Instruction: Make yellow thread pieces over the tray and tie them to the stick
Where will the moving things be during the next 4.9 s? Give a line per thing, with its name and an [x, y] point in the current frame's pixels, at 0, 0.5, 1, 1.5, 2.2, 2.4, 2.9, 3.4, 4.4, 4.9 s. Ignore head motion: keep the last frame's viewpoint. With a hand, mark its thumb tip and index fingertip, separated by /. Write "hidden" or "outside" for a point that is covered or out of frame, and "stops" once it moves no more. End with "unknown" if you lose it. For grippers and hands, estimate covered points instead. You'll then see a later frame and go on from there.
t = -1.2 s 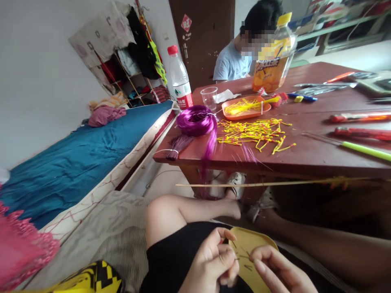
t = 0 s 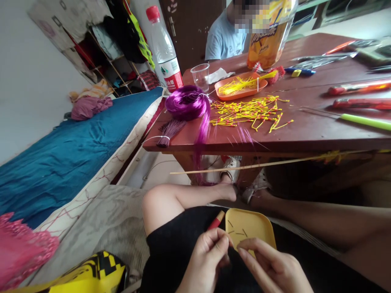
left hand: [229, 236]/[229, 248] [234, 237]/[229, 253] [235, 239]/[230, 255] [236, 245]/[234, 262] [234, 243]/[234, 260] [235, 245]/[234, 261] [235, 241]/[232, 258] [231, 236]/[231, 255] [233, 241]/[235, 232] [230, 241]/[232, 251]

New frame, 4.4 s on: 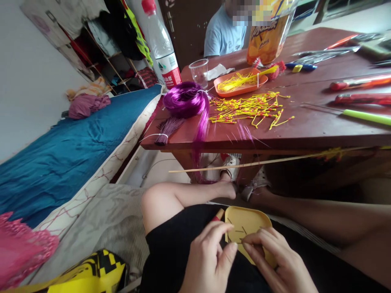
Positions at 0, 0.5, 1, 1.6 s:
thin wire piece with fine thread: [238, 241] [236, 245] [240, 251] [239, 252]
left hand: [231, 240]/[233, 231] [229, 239]/[231, 249] [233, 244]/[234, 258] [231, 243]/[233, 257]
right hand: [246, 244]/[247, 253] [246, 248]/[243, 250] [244, 253]/[242, 250] [247, 254]/[247, 261]

